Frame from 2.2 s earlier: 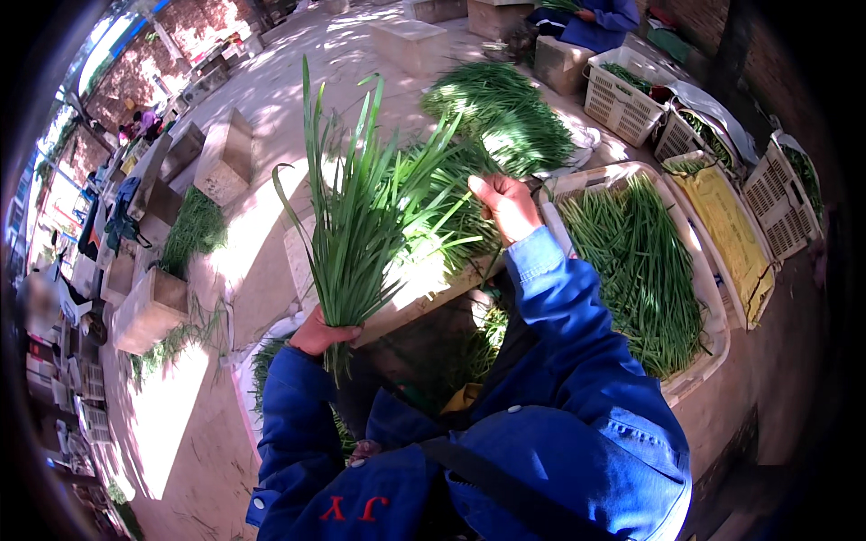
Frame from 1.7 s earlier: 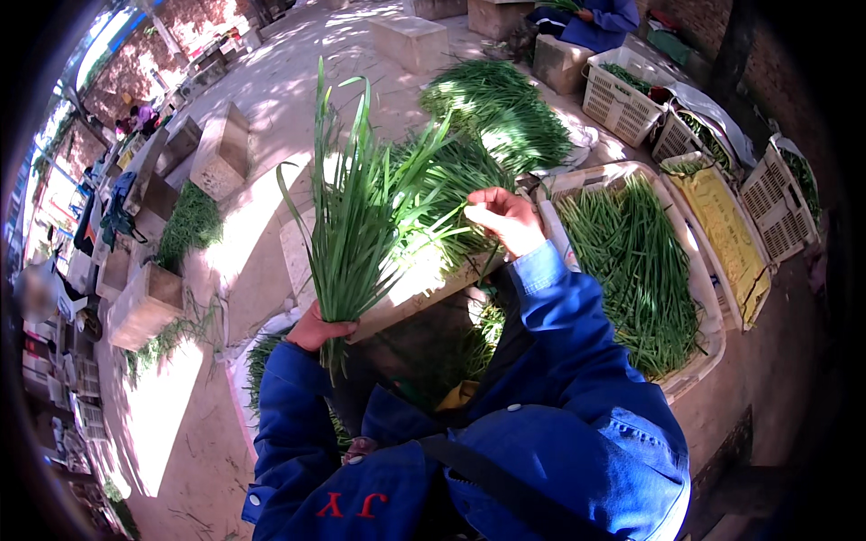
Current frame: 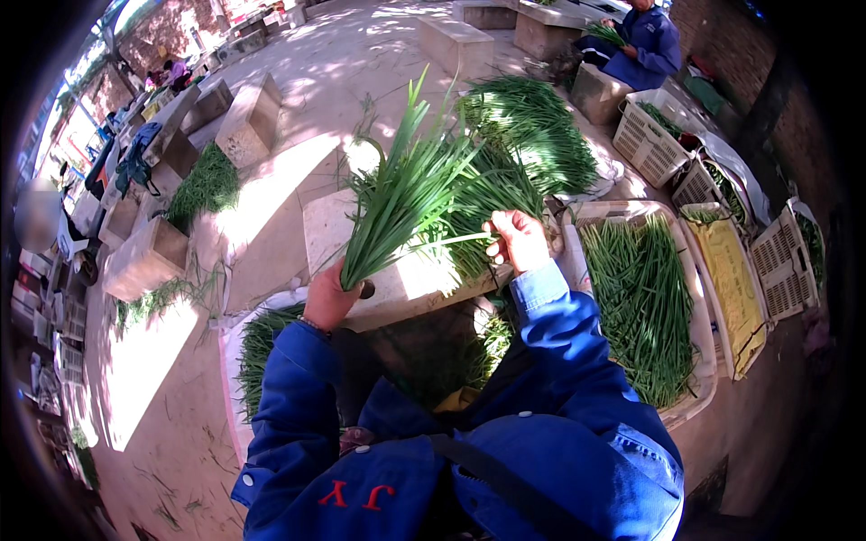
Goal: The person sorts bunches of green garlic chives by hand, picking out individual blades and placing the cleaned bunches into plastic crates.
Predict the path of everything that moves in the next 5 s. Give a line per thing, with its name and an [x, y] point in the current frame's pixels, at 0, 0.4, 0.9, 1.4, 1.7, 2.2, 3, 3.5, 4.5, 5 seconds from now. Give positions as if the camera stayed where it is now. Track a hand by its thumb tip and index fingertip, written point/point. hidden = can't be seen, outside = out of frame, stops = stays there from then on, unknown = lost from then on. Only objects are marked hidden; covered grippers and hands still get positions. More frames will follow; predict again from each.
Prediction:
bunch of green garlic chives: [395, 203] [342, 240] [293, 304] [256, 435] [306, 432] hidden hidden hidden hidden hidden
left hand: [354, 285]/[357, 264] [276, 285]/[283, 249] [266, 359]/[248, 328] [280, 421]/[280, 421] [325, 417]/[330, 425] [319, 423]/[319, 440] [396, 327]/[404, 343] [432, 378]/[434, 369] [292, 472]/[293, 469] [333, 456]/[336, 453]
right hand: [498, 219]/[491, 228] [467, 324]/[464, 319] [459, 352]/[461, 351] [472, 360]/[475, 359] [477, 362]/[482, 362] [470, 369]/[476, 359] [481, 322]/[484, 322] [452, 389]/[455, 380] [461, 411]/[458, 400] [465, 395]/[460, 389]

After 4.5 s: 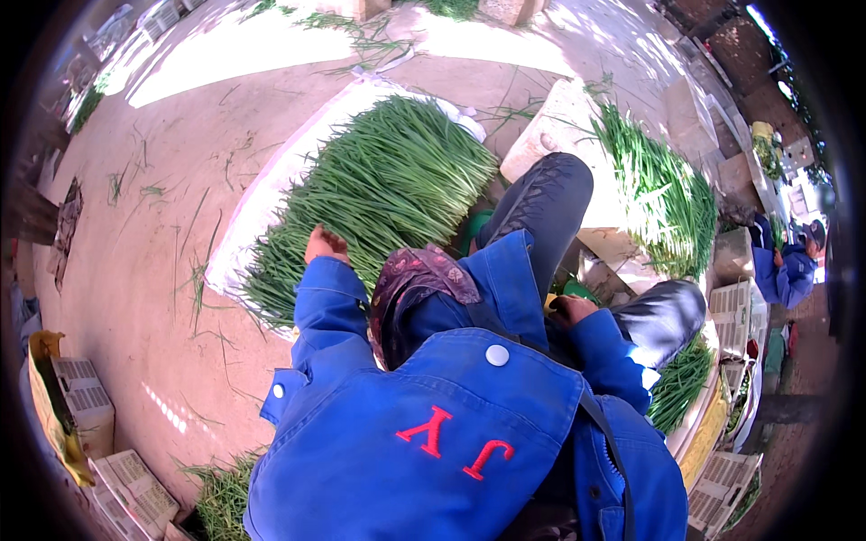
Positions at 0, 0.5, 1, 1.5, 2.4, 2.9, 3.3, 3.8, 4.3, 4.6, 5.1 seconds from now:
bunch of green garlic chives: hidden hidden hidden hidden hidden [591, 174] [599, 172] [601, 180] [588, 189] [603, 183] [599, 142]
left hand: [320, 227]/[323, 226] [369, 252]/[373, 252] [369, 204]/[369, 207] [516, 138]/[517, 157] [572, 228]/[574, 232] [578, 213]/[569, 205] [586, 209]/[588, 215] [597, 210]/[598, 220] [581, 220]/[581, 228] [588, 213]/[593, 221] [598, 181]/[601, 187]
right hand: [555, 314]/[556, 305] [556, 309]/[554, 301] [553, 318]/[554, 312] [612, 253]/[619, 255] [607, 226]/[611, 235] [611, 223]/[603, 227] [611, 229]/[601, 235] [584, 242]/[580, 258] [583, 244]/[581, 262] [594, 223]/[596, 216] [612, 214]/[609, 214]

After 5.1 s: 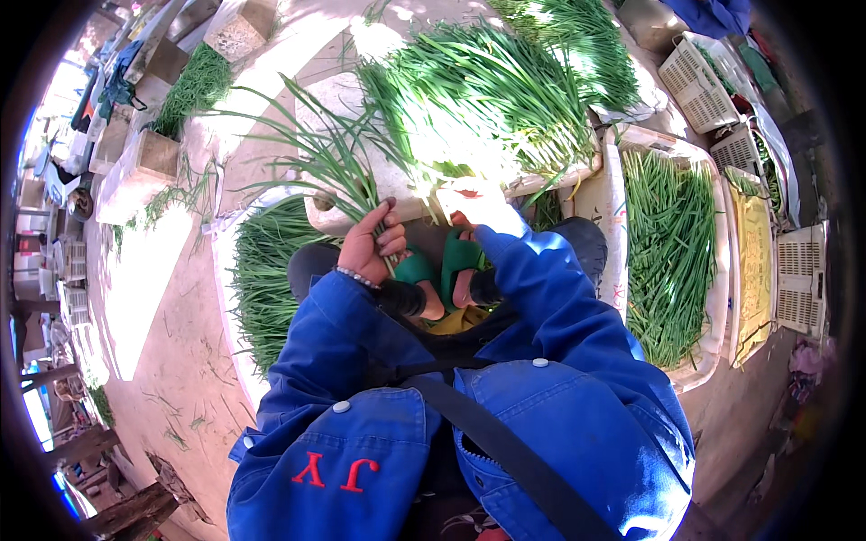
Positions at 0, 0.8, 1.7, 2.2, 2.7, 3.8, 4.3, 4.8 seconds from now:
bunch of green garlic chives: [341, 169] [385, 162] [352, 157] [396, 161] [394, 164] [367, 169] [389, 154] [380, 170]
left hand: [380, 205]/[389, 204] [414, 203]/[419, 212] [381, 196]/[385, 206] [440, 212]/[448, 217] [432, 215]/[433, 218] [409, 205]/[409, 212] [428, 199]/[428, 209] [406, 215]/[413, 215]
right hand: [439, 192]/[440, 190] [437, 223]/[433, 198] [453, 184]/[454, 177] [431, 246]/[430, 237] [452, 229]/[452, 233] [438, 213]/[450, 206] [439, 231]/[448, 222] [444, 248]/[451, 240]

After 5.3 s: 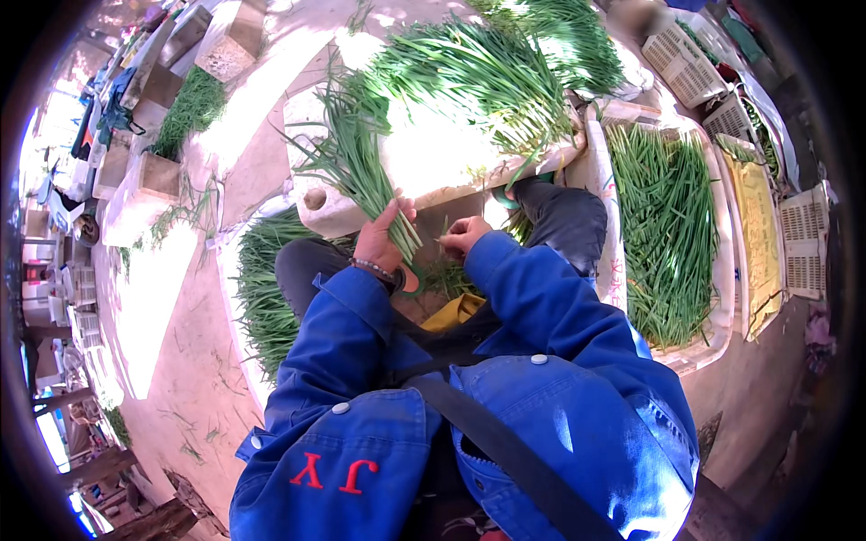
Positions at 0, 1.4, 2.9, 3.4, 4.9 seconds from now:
bunch of green garlic chives: [361, 169] [310, 180] [324, 173] [310, 187] [292, 209]
left hand: [392, 203]/[401, 199] [363, 199]/[366, 200] [350, 193]/[361, 192] [353, 204]/[357, 212] [338, 246]/[344, 229]
right hand: [438, 238]/[443, 238] [429, 207]/[440, 220] [504, 308]/[495, 299] [421, 197]/[423, 202] [427, 216]/[425, 218]

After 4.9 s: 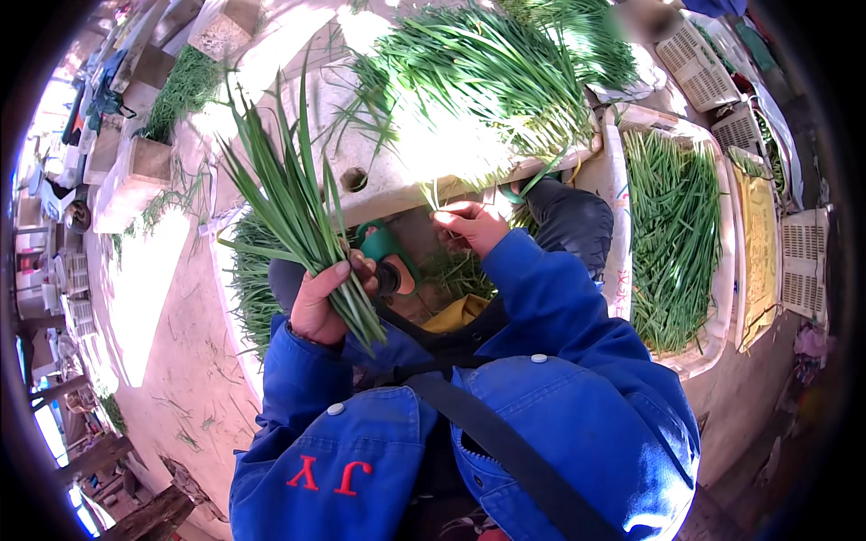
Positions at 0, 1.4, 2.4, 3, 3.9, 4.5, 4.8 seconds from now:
bunch of green garlic chives: [298, 216] [361, 201] [356, 162] [331, 168] [328, 179] [368, 169] [376, 158]
left hand: [349, 258]/[354, 238] [408, 241]/[411, 245] [400, 202]/[401, 209] [374, 191]/[379, 193] [378, 211]/[384, 194] [415, 206]/[416, 202] [426, 202]/[430, 198]
right hand: [440, 218]/[437, 219] [534, 117]/[531, 124] [460, 296]/[467, 291] [454, 189]/[460, 191] [449, 179]/[460, 182] [439, 213]/[441, 224] [442, 236]/[442, 239]

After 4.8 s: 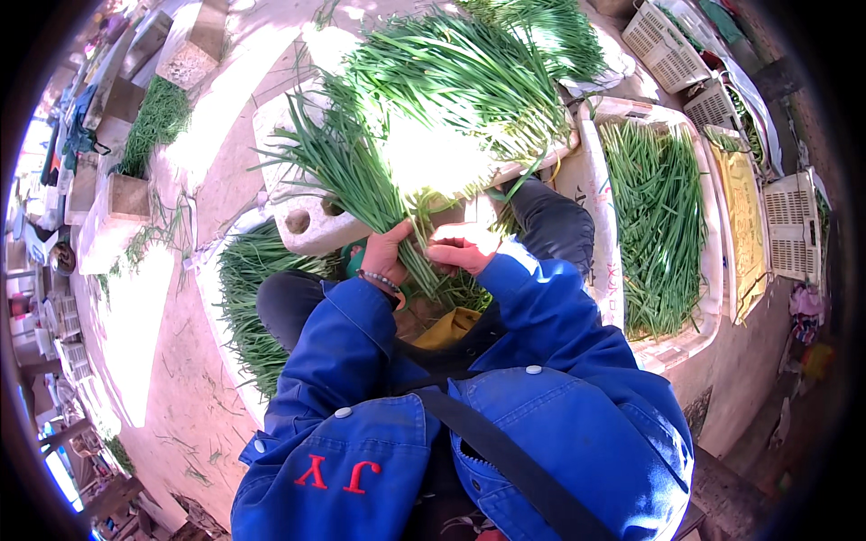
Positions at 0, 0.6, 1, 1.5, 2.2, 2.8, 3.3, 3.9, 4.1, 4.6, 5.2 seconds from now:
bunch of green garlic chives: [356, 179] [351, 182] [351, 185] [354, 187] [346, 186] [353, 199] [317, 196] [350, 197] [344, 195] [339, 189] [331, 213]
left hand: [410, 219]/[413, 214] [393, 217]/[397, 218] [395, 231]/[401, 232] [394, 230]/[397, 235] [385, 225]/[394, 219] [407, 233]/[417, 232] [375, 226]/[377, 215] [387, 238]/[394, 234] [384, 241]/[393, 233] [371, 232]/[388, 220] [386, 239]/[391, 236]
right hand: [430, 253]/[430, 256] [569, 349]/[566, 337] [414, 263]/[414, 245] [471, 296]/[473, 288] [569, 265]/[557, 276] [412, 249]/[427, 250] [444, 222]/[446, 218] [398, 219]/[393, 206] [396, 225]/[390, 218] [456, 213]/[465, 210] [418, 258]/[422, 256]

